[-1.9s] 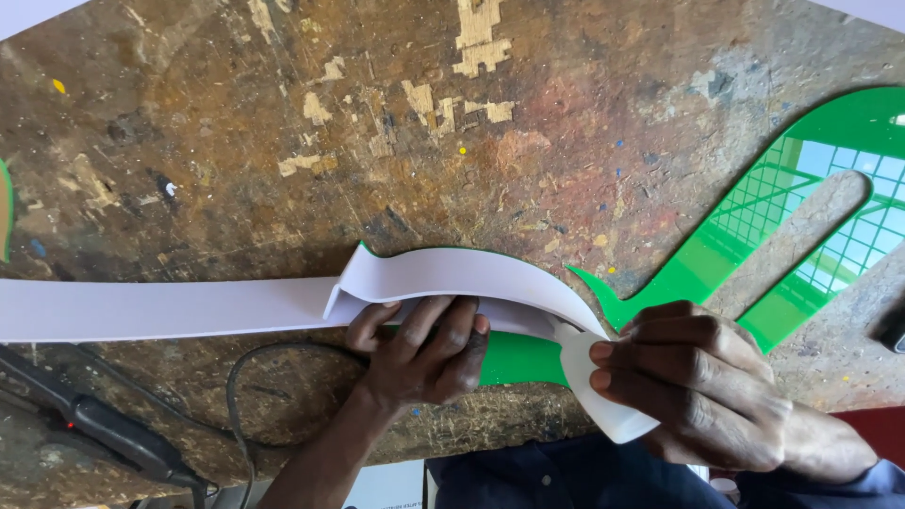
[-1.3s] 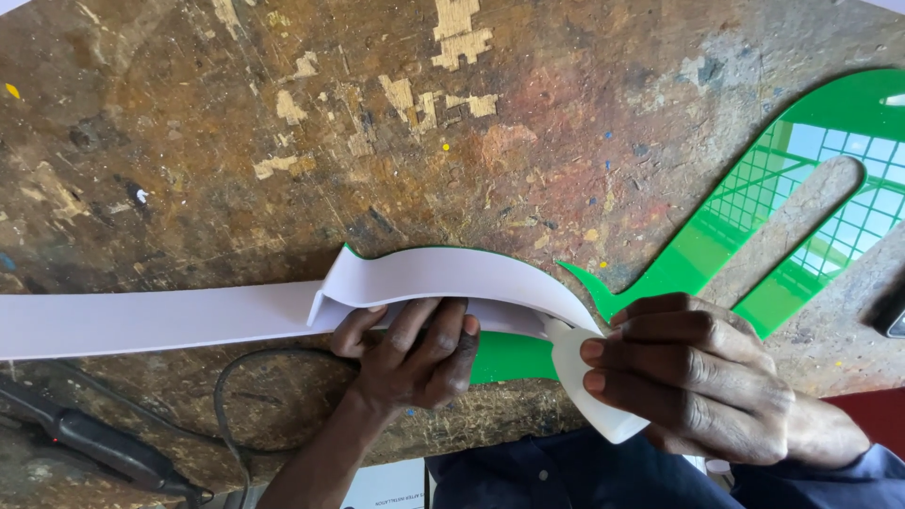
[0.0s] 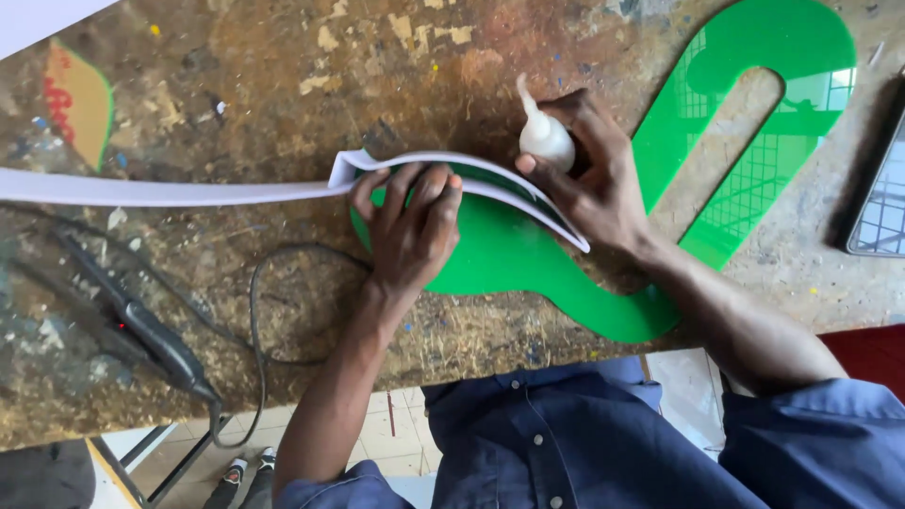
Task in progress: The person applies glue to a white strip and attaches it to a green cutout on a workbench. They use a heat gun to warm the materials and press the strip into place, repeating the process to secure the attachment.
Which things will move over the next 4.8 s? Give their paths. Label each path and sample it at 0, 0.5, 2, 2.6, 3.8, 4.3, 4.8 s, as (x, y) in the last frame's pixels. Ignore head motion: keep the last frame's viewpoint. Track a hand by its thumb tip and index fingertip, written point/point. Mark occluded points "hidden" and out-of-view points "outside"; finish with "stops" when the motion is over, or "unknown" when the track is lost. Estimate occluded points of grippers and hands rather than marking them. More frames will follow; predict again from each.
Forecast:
small white glue bottle: (544, 139) (552, 121) (552, 121) (552, 121) hidden hidden hidden
long bent white strip: (344, 187) (345, 191) (344, 184) (343, 187) hidden hidden (500, 194)
left hand: (449, 179)/(459, 187) (455, 174)/(457, 189) (457, 173)/(459, 179) (480, 176)/(460, 175) unknown
right hand: (519, 156)/(531, 119) (566, 139)/(600, 83) (539, 182)/(523, 186) (550, 177)/(530, 185) unknown

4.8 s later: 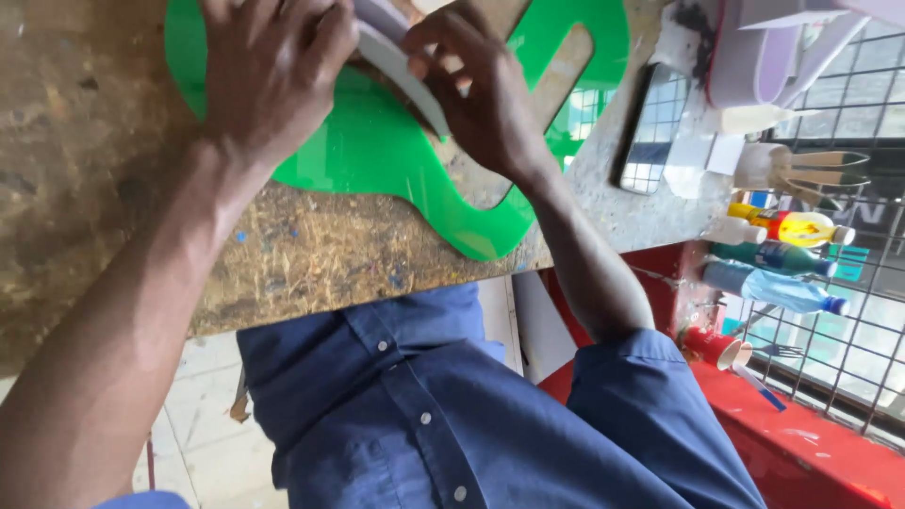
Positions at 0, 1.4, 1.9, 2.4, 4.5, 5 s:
long bent white strip: (389, 57) (368, 36) (367, 44) (270, 29) (120, 138) (122, 138)
left hand: (341, 3)/(340, 22) (309, 35)/(346, 6) (280, 26)/(342, 4) unknown
right hand: (411, 57)/(405, 56) (374, 49)/outside (411, 79)/outside (442, 112)/(425, 34) (423, 89)/(417, 52) (422, 89)/(419, 56)

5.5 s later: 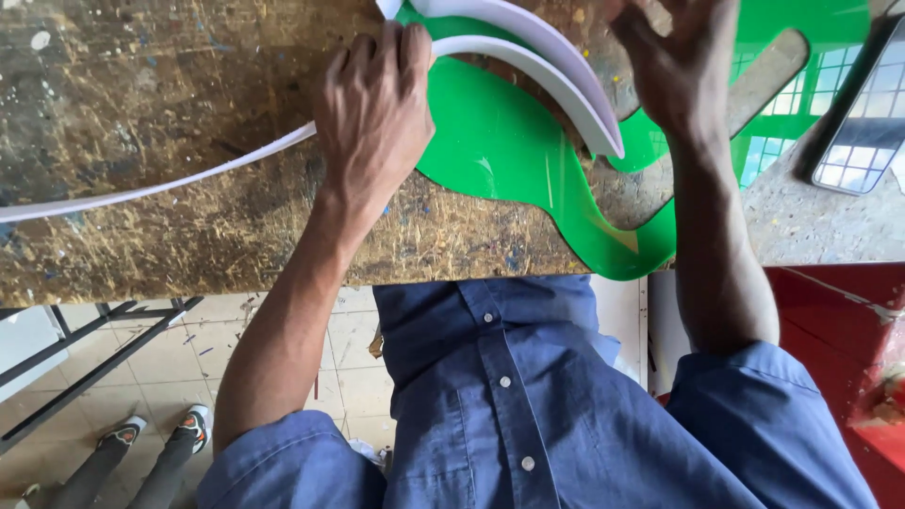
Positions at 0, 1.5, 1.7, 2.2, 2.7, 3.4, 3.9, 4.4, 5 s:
small white glue bottle: hidden (546, 9) (540, 13) (557, 4) outside outside (603, 5) outside outside
long bent white strip: (441, 47) (314, 81) (311, 83) (314, 76) (315, 75) (313, 70) (311, 71) (306, 79) (311, 107)
left hand: (415, 47)/(410, 45) (402, 41)/(415, 60) (404, 42)/(416, 62) (406, 38)/(413, 61) (403, 45)/(417, 55) (403, 42)/(417, 60) (406, 36)/(418, 60) (398, 50)/(416, 53) (406, 64)/(417, 38)
right hand: (608, 10)/outside (541, 39)/(556, 8) (547, 38)/(550, 13) (576, 17)/(569, 15) (596, 10)/(566, 21) (613, 9)/(573, 17) (644, 32)/(602, 32) (686, 33)/outside (675, 1)/outside

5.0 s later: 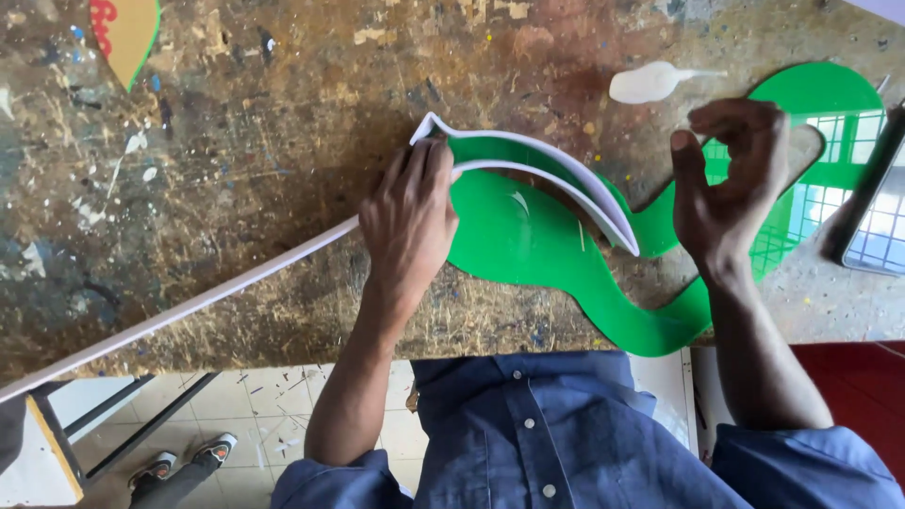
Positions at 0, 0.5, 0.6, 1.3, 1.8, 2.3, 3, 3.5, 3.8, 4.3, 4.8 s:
long bent white strip: (353, 225) (354, 226) (354, 224) (361, 231) (360, 235) (364, 219) (352, 239) (347, 237) (352, 241) (351, 248) (355, 248)
left hand: (434, 180)/(442, 164) (443, 170)/(440, 154) (442, 169)/(440, 147) (429, 177)/(439, 145) (427, 168)/(436, 141) (437, 172)/(439, 119) (437, 170)/(438, 157) (436, 180)/(437, 149) (435, 175)/(435, 153) (440, 173)/(430, 174) (441, 174)/(433, 164)
right hand: (674, 131)/(697, 115) (524, 159)/(521, 161) (523, 158)/(521, 162) (528, 153)/(521, 159) (507, 166)/(496, 138) (496, 158)/(443, 124) (692, 113)/(732, 97) (701, 30)/(710, 22) (838, 72)/(805, 65) (551, 172)/(549, 122) (613, 229)/(606, 197)

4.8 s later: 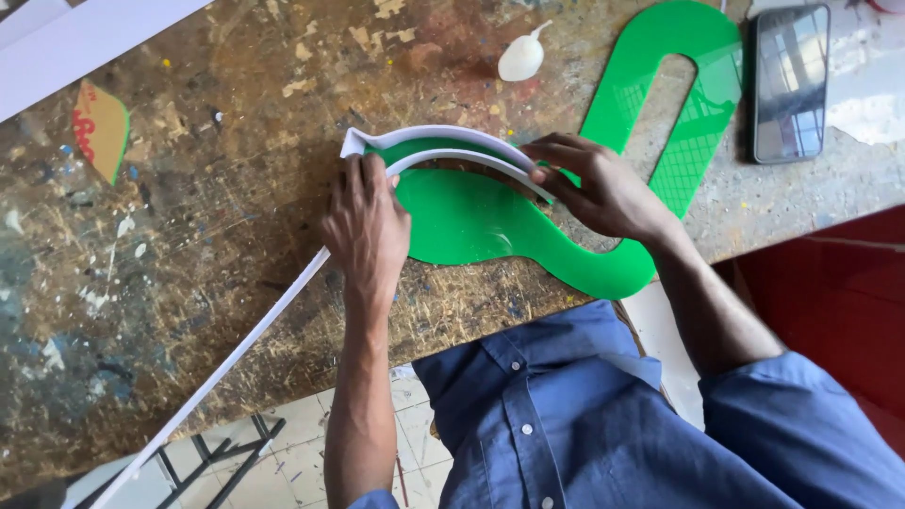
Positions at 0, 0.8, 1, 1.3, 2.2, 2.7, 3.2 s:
left hand: (388, 183)/(377, 174) (408, 175)/(374, 169) (407, 170)/(373, 167) (396, 178)/(378, 168) (392, 170)/(377, 175) (390, 168)/(374, 174) (400, 182)/(383, 165)
right hand: (533, 176)/(521, 153) (452, 168)/(442, 120) (449, 173)/(436, 114) (421, 210)/(400, 167) (482, 276)/(494, 202) (562, 241)/(582, 177) (610, 175)/(606, 144)

